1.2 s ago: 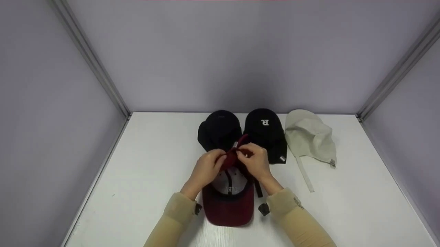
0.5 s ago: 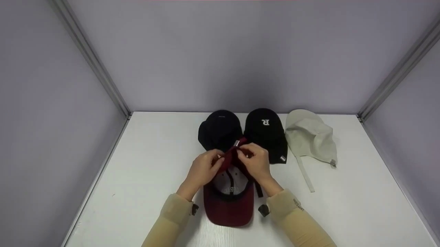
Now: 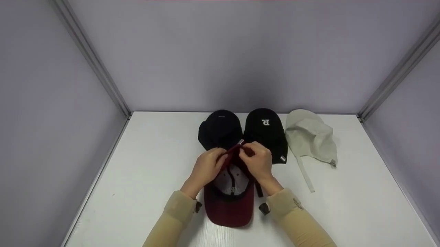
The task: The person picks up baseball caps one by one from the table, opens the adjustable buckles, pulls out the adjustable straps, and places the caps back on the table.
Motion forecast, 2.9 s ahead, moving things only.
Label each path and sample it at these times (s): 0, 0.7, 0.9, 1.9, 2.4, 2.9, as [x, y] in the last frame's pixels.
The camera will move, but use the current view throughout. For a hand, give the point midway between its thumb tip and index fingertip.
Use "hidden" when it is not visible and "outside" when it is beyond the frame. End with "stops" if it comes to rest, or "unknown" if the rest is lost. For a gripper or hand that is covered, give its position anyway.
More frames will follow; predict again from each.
red baseball cap: [230, 187] [231, 186] [231, 186] [230, 184] [228, 184] [226, 173]
left hand: [226, 154] [214, 149] [213, 156] [202, 153] [204, 159] [199, 154]
right hand: [241, 149] [244, 146] [245, 146] [246, 160] [251, 163] [247, 158]

